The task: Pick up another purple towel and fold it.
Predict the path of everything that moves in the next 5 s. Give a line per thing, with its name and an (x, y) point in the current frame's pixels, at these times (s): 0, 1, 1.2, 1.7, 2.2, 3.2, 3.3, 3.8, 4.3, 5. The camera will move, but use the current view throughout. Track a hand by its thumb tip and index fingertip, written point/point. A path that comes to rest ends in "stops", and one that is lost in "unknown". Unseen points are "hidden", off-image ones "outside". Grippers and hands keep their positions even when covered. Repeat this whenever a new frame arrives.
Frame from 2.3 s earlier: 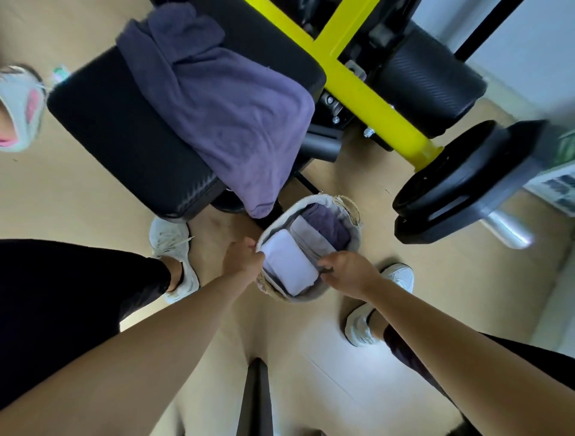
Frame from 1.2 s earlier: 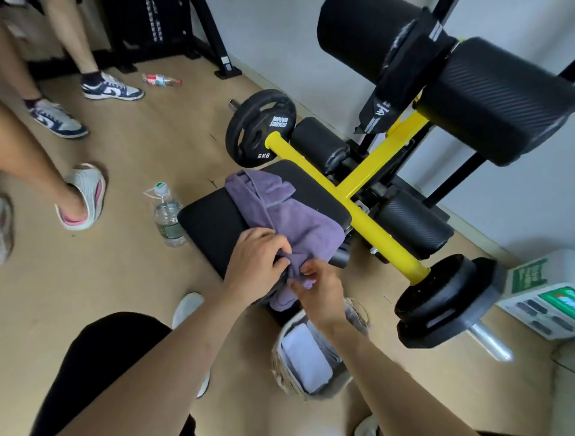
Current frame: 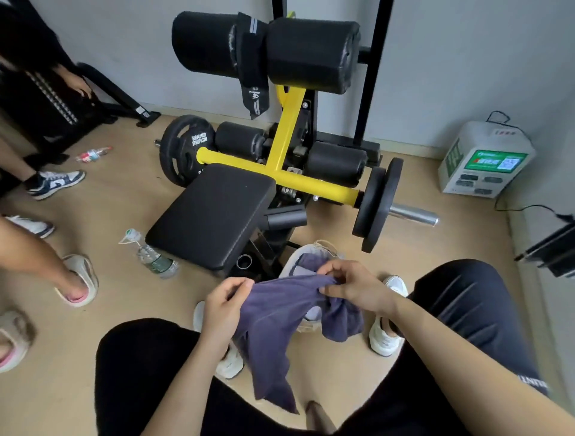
purple towel: (283, 315) (284, 309) (278, 307) (282, 305) (283, 309) (287, 305) (282, 298) (275, 297) (281, 303) (329, 269)
left hand: (249, 283)/(254, 283) (276, 279)/(278, 282) (279, 282)/(283, 279) (276, 282)/(284, 280) (289, 294)/(277, 270) (276, 282)/(276, 285) (262, 275)/(263, 279) (267, 278)/(268, 282) (263, 277)/(262, 283) (284, 304)/(276, 310)
right hand: (323, 290)/(321, 282) (304, 299)/(303, 274) (297, 298)/(294, 281) (289, 296)/(289, 288) (296, 288)/(301, 290) (300, 292)/(298, 290) (313, 287)/(311, 286) (300, 287)/(300, 266) (309, 281)/(310, 282) (343, 205)/(342, 205)

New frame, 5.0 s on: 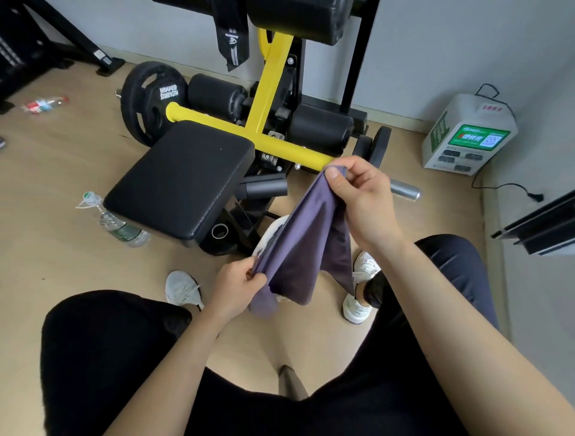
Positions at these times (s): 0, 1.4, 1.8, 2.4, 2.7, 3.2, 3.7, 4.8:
purple towel: (307, 241) (294, 255) (320, 232) (280, 271) (283, 277) (270, 290) (273, 274) (243, 262)
left hand: (259, 277)/(249, 283) (245, 258)/(250, 254) (239, 252)/(242, 254) (265, 248)/(269, 247) (268, 253)/(270, 248) (274, 259)/(270, 249) (263, 261)/(263, 255) (179, 235)/(179, 231)
right hand: (327, 171)/(326, 172) (308, 223)/(306, 224) (351, 197)/(348, 196) (301, 234)/(302, 232) (282, 246)/(280, 242) (283, 257)/(264, 252) (271, 261)/(269, 249) (314, 263)/(311, 259)

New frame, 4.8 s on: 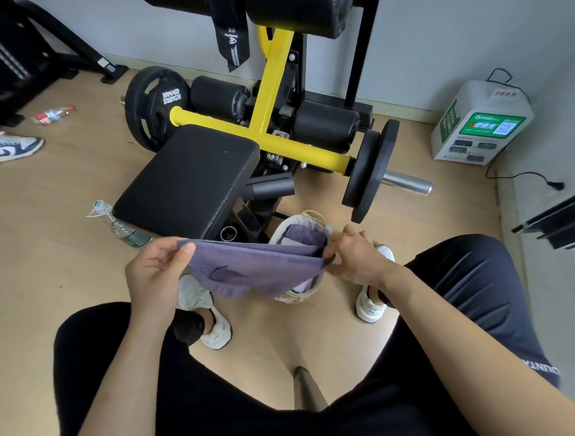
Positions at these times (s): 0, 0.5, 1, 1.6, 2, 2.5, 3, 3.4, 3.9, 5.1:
purple towel: (253, 267) (275, 255) (269, 256) (284, 263) (284, 287) (280, 268) (280, 266) (285, 264) (292, 289) (265, 247)
left hand: (188, 243)/(187, 239) (192, 244)/(191, 243) (200, 244)/(199, 247) (259, 256)/(258, 256) (279, 262)/(277, 254) (263, 267)/(263, 260) (240, 256)/(242, 253) (262, 273)/(259, 247) (283, 263)/(280, 263) (186, 237)/(191, 242)
right hand: (325, 265)/(322, 261) (347, 219)/(344, 217) (346, 214)/(350, 215) (300, 243)/(305, 242) (286, 262)/(274, 258) (302, 261)/(302, 225) (304, 238)/(305, 232) (303, 246)/(300, 240) (292, 263)/(289, 254) (332, 217)/(334, 224)

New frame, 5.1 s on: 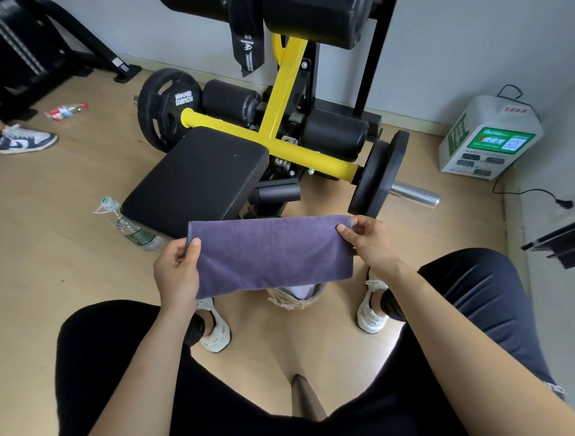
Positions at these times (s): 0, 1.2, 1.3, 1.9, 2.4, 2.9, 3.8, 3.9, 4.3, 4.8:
purple towel: (271, 253) (275, 266) (275, 266) (281, 265) (281, 275) (275, 279) (289, 262) (292, 258) stops
left hand: (194, 238)/(198, 244) (287, 266)/(270, 258) (275, 259)/(265, 257) (250, 248)/(254, 244) (258, 257)/(247, 248) (257, 257)/(248, 241) (288, 284)/(285, 248) (284, 283)/(269, 238) (287, 281)/(263, 232) (270, 269)/(270, 254)
right hand: (340, 225)/(341, 232) (293, 267)/(275, 246) (293, 270)/(274, 251) (307, 243)/(301, 236) (303, 254)/(300, 222) (305, 278)/(287, 251) (304, 247)/(305, 242) (311, 236)/(313, 238) (318, 236)/(314, 237) (319, 238)/(319, 237)

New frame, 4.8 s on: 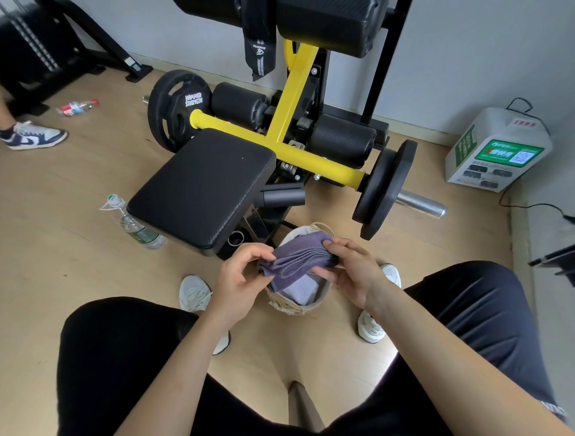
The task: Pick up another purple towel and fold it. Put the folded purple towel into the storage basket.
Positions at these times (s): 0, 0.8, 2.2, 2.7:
purple towel: (298, 260) (290, 262) (311, 251) (308, 249)
left hand: (273, 274)/(274, 258) (282, 272)/(269, 257) (302, 256)/(310, 251) (306, 278)/(304, 252)
right hand: (324, 245)/(324, 244) (313, 247)/(316, 234) (321, 270)/(324, 257) (306, 281)/(319, 257)

